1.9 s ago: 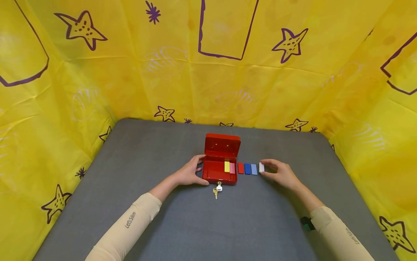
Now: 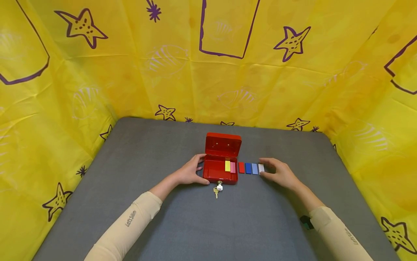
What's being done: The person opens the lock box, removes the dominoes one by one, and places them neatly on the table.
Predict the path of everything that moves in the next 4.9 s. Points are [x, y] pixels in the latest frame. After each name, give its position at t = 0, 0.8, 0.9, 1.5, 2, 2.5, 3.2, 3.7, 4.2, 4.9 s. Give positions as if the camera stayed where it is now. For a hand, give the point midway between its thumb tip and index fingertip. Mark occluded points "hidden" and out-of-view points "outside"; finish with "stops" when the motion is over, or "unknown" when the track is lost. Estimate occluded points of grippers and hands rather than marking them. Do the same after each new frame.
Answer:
right hand: [259, 168] [251, 163] [249, 162] [238, 161] [227, 164] [223, 169] [223, 169] [222, 170] stops

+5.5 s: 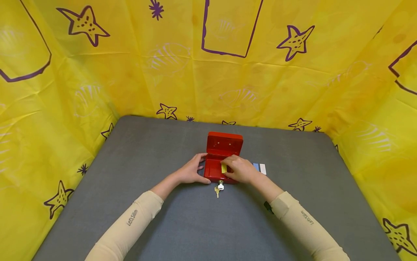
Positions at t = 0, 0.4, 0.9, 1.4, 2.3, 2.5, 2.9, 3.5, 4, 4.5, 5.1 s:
yellow domino: [224, 168] [223, 167] [223, 165] [225, 162] [243, 162] [247, 162] [257, 162] [265, 165] [271, 168] stops
right hand: [220, 170] [219, 169] [220, 166] [223, 163] [242, 162] [246, 163] [255, 163] [264, 166] [269, 168] stops

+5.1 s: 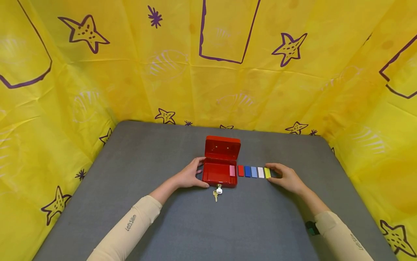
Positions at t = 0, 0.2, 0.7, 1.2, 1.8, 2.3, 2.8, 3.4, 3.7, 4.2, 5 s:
right hand: [265, 174] [265, 173] [261, 169] [258, 165] [243, 163] [233, 164] [225, 169] [225, 174] [227, 174] [228, 173] [224, 174]

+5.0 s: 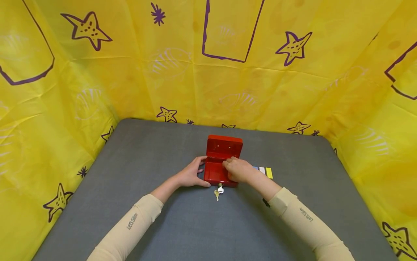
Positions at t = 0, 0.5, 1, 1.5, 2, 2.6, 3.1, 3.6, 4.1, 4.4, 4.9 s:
pink domino: hidden [224, 173] [223, 172] [223, 172] [226, 169] [237, 165] [245, 164] [255, 167] [266, 168] [272, 170] [277, 173]
right hand: [226, 174] [218, 173] [220, 174] [219, 174] [222, 171] [235, 166] [244, 166] [254, 168] [265, 169] [271, 171] [275, 174]

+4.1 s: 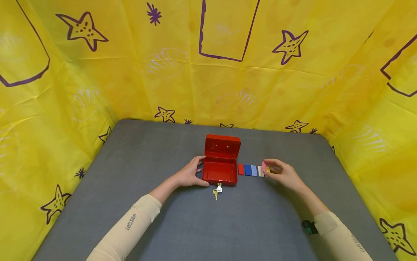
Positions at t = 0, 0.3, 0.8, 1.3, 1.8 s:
pink domino: [264, 167] [270, 168] [275, 171] stops
right hand: [263, 168] [269, 169] [273, 172] stops

